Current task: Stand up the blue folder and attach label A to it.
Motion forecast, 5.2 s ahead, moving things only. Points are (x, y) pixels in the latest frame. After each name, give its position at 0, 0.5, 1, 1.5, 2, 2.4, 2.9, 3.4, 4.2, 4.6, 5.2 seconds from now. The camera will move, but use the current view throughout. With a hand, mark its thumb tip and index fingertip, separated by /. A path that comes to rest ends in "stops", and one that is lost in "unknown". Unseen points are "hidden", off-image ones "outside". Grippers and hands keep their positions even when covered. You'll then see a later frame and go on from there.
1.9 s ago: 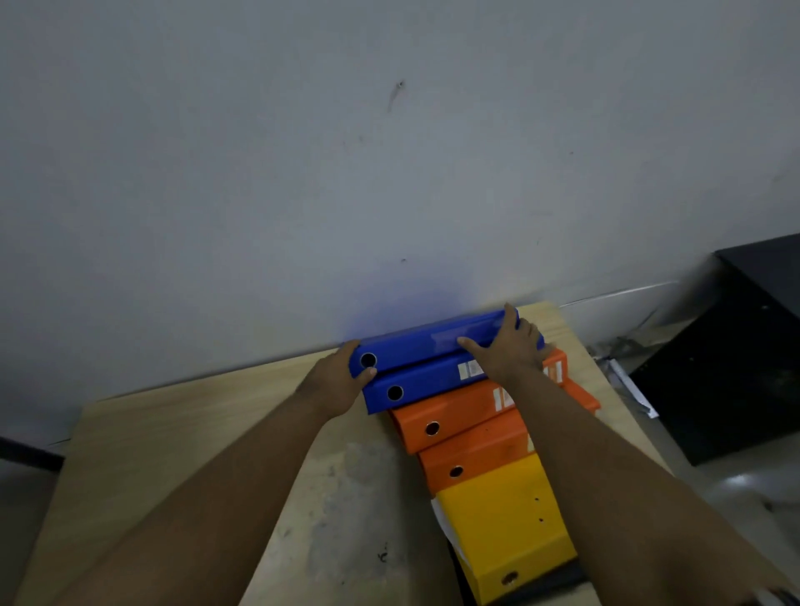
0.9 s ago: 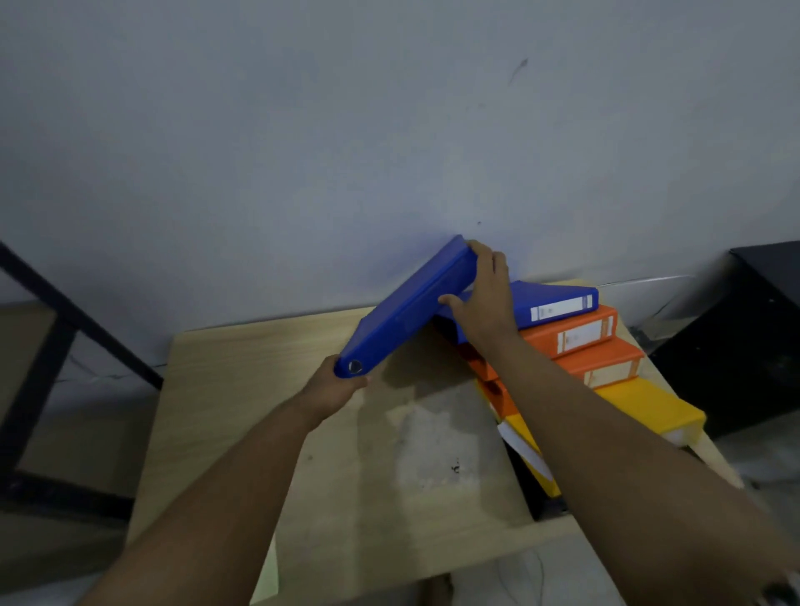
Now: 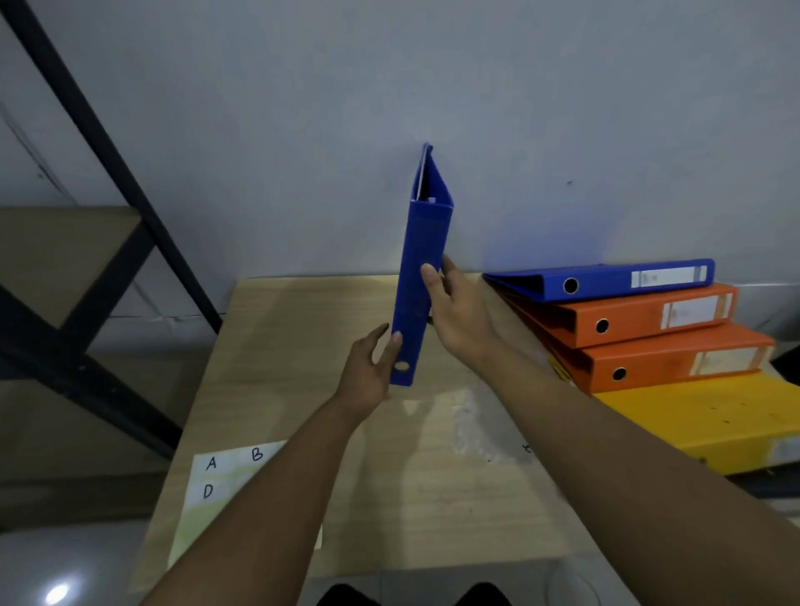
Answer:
blue folder with plain spine: (421, 281) (410, 322) (397, 378) (343, 367) (282, 352) (274, 345) stops
pale yellow label sheet: (225, 500) (225, 500) (225, 500) (225, 500) (225, 500) (225, 500) (225, 500) (225, 500) (324, 499) (354, 493) (360, 490)
white label marked A: (211, 464) (211, 464) (211, 464) (211, 464) (211, 464) (211, 464) (211, 464) (211, 464) (282, 427) (322, 419) (313, 425)
left hand: (405, 331)/(395, 327) (396, 342)/(402, 325) (383, 419)/(387, 386) (335, 415)/(335, 380) (276, 397)/(278, 369) (265, 391)/(270, 371) (268, 392)/(271, 369) (271, 401)/(265, 376) (262, 453)/(260, 438) (308, 448)/(314, 445) (300, 454)/(299, 430)
right hand: (423, 261)/(421, 250) (412, 344)/(408, 317) (406, 413)/(406, 377) (363, 407)/(361, 370) (294, 408)/(307, 374) (294, 409)/(307, 376) (295, 411)/(304, 382) (305, 410)/(310, 393) (377, 427)/(373, 430) (383, 430)/(378, 414) (316, 451)/(318, 433)

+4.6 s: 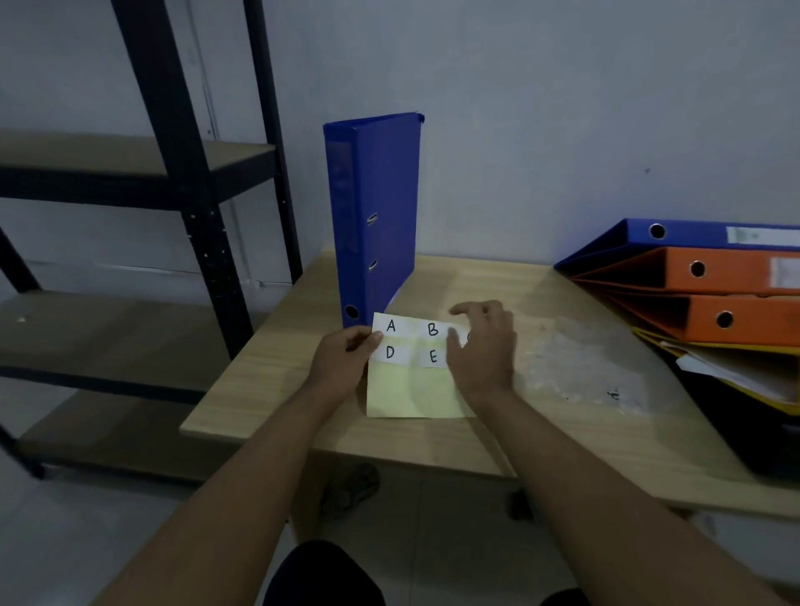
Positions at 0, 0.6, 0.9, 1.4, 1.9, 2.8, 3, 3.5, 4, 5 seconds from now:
white label marked A: (391, 326) (380, 337) (381, 342) (395, 340) (436, 325) (383, 335) (388, 335) (387, 332) (364, 307) (356, 296)
left hand: (377, 335)/(383, 336) (368, 340)/(371, 319) (371, 343)/(370, 326) (371, 347)/(368, 331) (366, 352)/(368, 346) (365, 339)/(377, 349) (372, 340)/(379, 350) (371, 337)/(373, 330) (344, 307)/(344, 301) (335, 296)/(333, 291)
right hand: (454, 336)/(451, 315) (385, 340)/(387, 331) (388, 341)/(385, 339) (403, 334)/(395, 346) (455, 325)/(441, 333) (387, 341)/(398, 323) (407, 333)/(400, 345) (403, 337)/(397, 340) (377, 308)/(379, 312) (362, 300)/(364, 300)

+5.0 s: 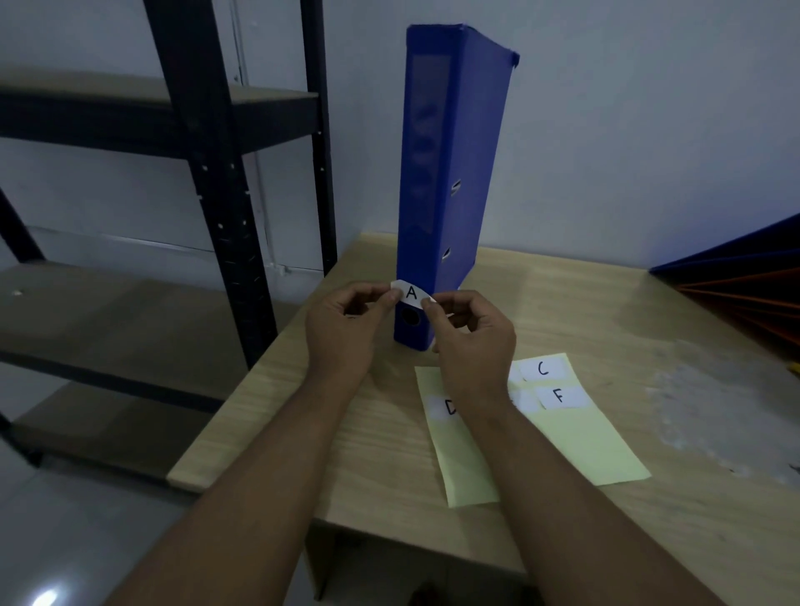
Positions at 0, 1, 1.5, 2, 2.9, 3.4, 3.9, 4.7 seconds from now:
blue folder with plain spine: (448, 181) (448, 181) (449, 184) (444, 187) (441, 188) (432, 187) (436, 188) (439, 187)
left hand: (393, 294)/(389, 286) (395, 297)/(389, 290) (395, 293)/(391, 274) (401, 300)/(397, 281) (391, 286)/(399, 284) (385, 279)/(395, 277) (397, 294)/(398, 273) (398, 295)/(398, 277)
right hand: (429, 302)/(433, 301) (433, 300)/(438, 301) (433, 300)/(444, 276) (429, 303)/(446, 274) (440, 294)/(448, 281) (439, 303)/(441, 287) (436, 297)/(444, 274) (440, 314)/(439, 282)

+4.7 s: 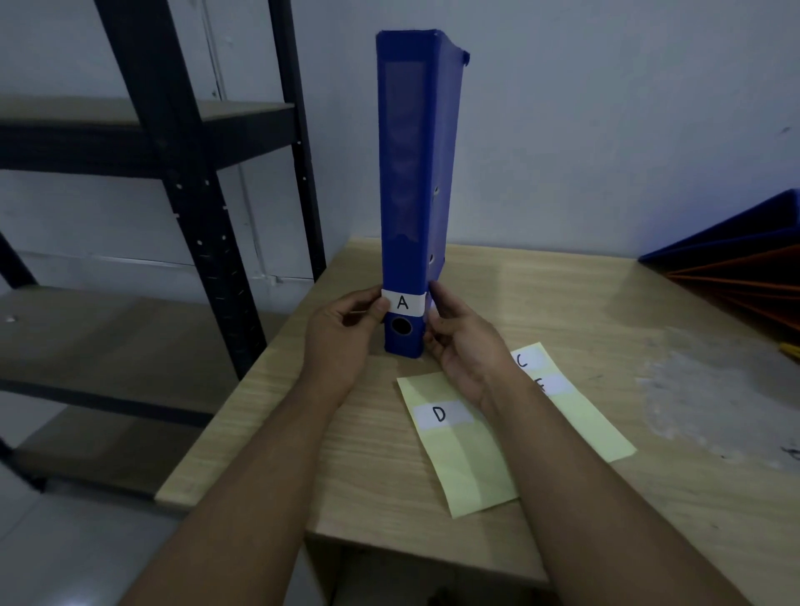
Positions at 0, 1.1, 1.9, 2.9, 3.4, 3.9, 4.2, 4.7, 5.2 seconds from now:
blue folder with plain spine: (418, 190) (415, 189) (413, 194) (425, 195) (414, 193) (402, 193) (396, 191) (398, 190) (421, 186)
white label marked A: (402, 302) (400, 301) (406, 307) (413, 308) (404, 306) (394, 305) (391, 304) (386, 303) (376, 294)
left hand: (381, 300)/(382, 281) (374, 308)/(382, 283) (376, 294)/(389, 303) (384, 316)/(390, 297) (378, 296)/(386, 302) (414, 324)/(380, 299) (422, 335)/(380, 300) (418, 317)/(381, 288) (396, 310)/(378, 277)
right hand: (426, 316)/(424, 284) (420, 309)/(425, 289) (430, 300)/(422, 294) (436, 303)/(423, 297) (429, 302)/(419, 294) (424, 298)/(414, 297) (413, 287)/(407, 299) (418, 300)/(412, 300) (387, 301)/(409, 298)

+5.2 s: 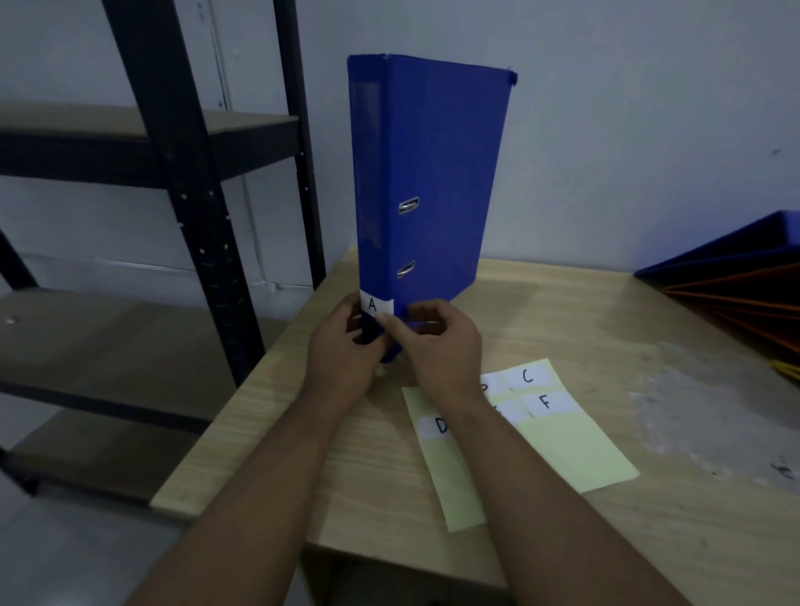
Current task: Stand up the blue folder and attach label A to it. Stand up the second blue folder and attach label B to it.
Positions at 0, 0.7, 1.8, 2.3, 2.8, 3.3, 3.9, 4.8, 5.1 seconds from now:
blue folder with white spine insert: (740, 245) (740, 245) (740, 245) (740, 245) (740, 245) (740, 245) (745, 256) (651, 223) (577, 208)
left hand: (393, 322)/(377, 289) (401, 329)/(392, 295) (395, 331)/(359, 290) (382, 304)/(331, 286) (563, 276)/(553, 255) (797, 277)/(769, 212) outside/(791, 223) (675, 321)/(652, 277) (596, 342)/(575, 296)
right hand: (384, 312)/(406, 310) (389, 318)/(406, 323) (431, 345)/(420, 329) (498, 330)/(488, 309) (716, 271)/(709, 248) outside outside (744, 221)/(762, 212) (625, 224)/(661, 194)

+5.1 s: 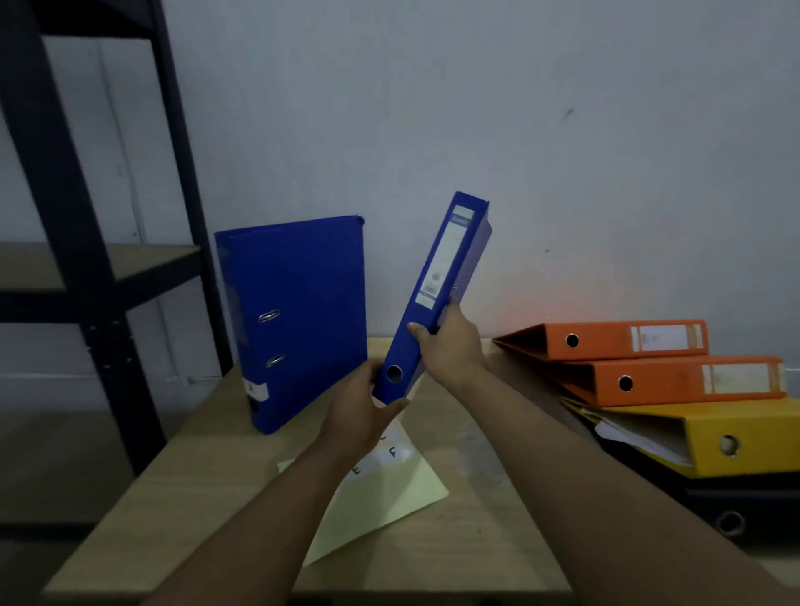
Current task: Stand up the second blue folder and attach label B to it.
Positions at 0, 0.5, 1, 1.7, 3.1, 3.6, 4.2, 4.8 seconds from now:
blue folder with white spine insert: (435, 294) (395, 306) (394, 309) (390, 311) stops
pale yellow label sheet: (372, 490) (372, 490) (372, 490) (372, 490) (387, 486) (389, 495) stops
left hand: (409, 400)/(394, 369) (363, 420)/(362, 405) (371, 419)/(361, 401) (358, 387)/(374, 389) (360, 437)/(367, 451) (348, 438)/(364, 424) (346, 435)/(360, 429) (342, 433)/(358, 430)
right hand: (412, 320)/(435, 299) (352, 350)/(383, 324) (357, 358)/(379, 345) (363, 360)/(385, 347) (404, 428)/(405, 405) (354, 469)/(364, 448) (360, 462)/(364, 450) (368, 454)/(367, 460)

